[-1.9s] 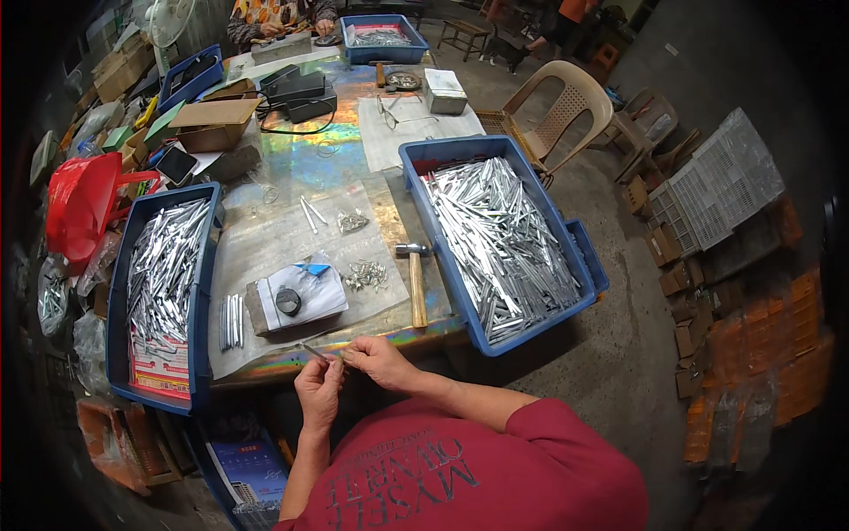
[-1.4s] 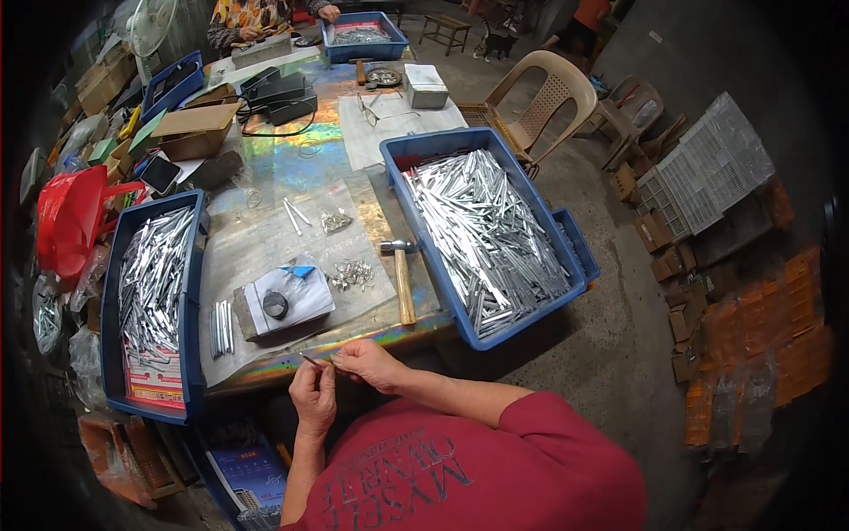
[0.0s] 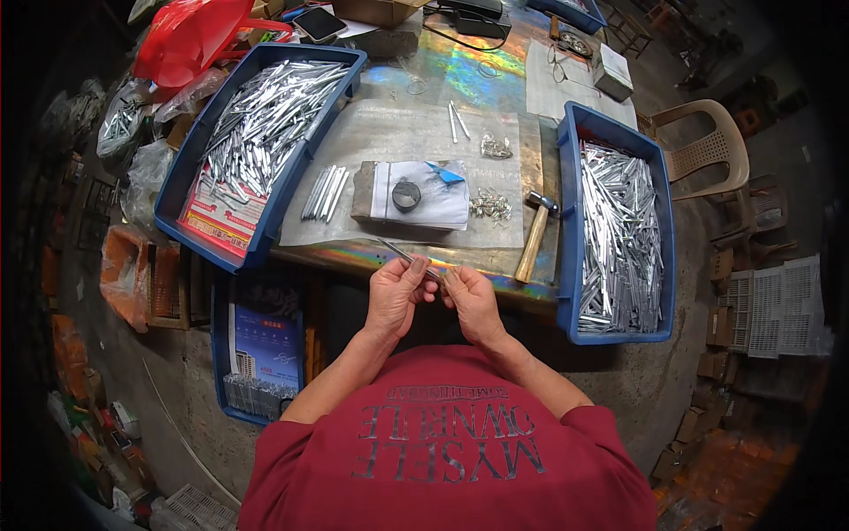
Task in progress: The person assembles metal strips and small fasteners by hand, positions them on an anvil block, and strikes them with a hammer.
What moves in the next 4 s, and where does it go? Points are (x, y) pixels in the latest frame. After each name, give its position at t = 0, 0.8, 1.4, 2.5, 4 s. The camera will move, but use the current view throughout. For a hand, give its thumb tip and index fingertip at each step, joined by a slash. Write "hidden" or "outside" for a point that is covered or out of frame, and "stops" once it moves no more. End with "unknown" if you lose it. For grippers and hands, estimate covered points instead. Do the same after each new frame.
silver metal strip assembly: (409, 259) (409, 261) (409, 263) (377, 213) (371, 184)
left hand: (420, 259)/(427, 263) (421, 261)/(426, 262) (426, 268)/(431, 266) (394, 217)/(399, 216) (389, 186)/(392, 187)
right hand: (449, 270)/(443, 285) (446, 269)/(441, 285) (447, 269)/(443, 285) (451, 262)/(439, 264) unknown

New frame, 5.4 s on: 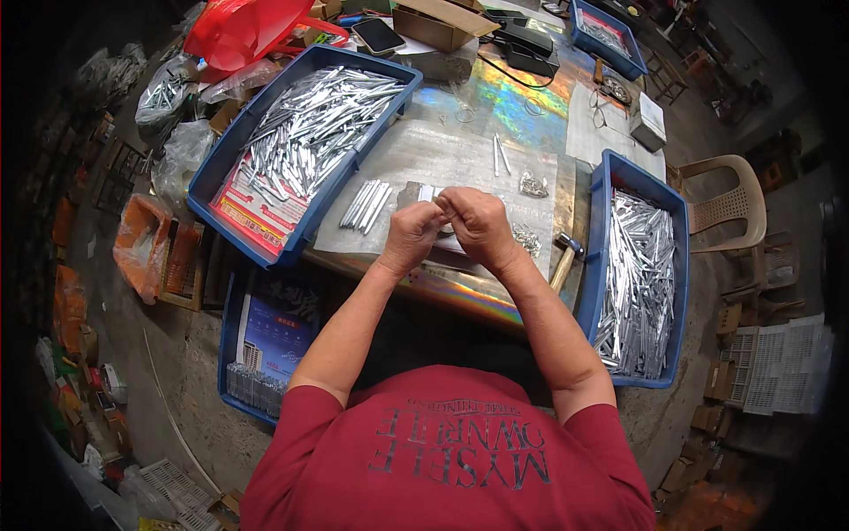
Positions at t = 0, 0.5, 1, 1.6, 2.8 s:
wooden-handled hammer: (564, 263) (564, 263) (560, 266) (484, 231) (559, 243)
right hand: (443, 207)/(446, 200) (455, 245)/(452, 225) (551, 285)/(572, 269) (507, 269)/(511, 231) (555, 269)/(566, 240)

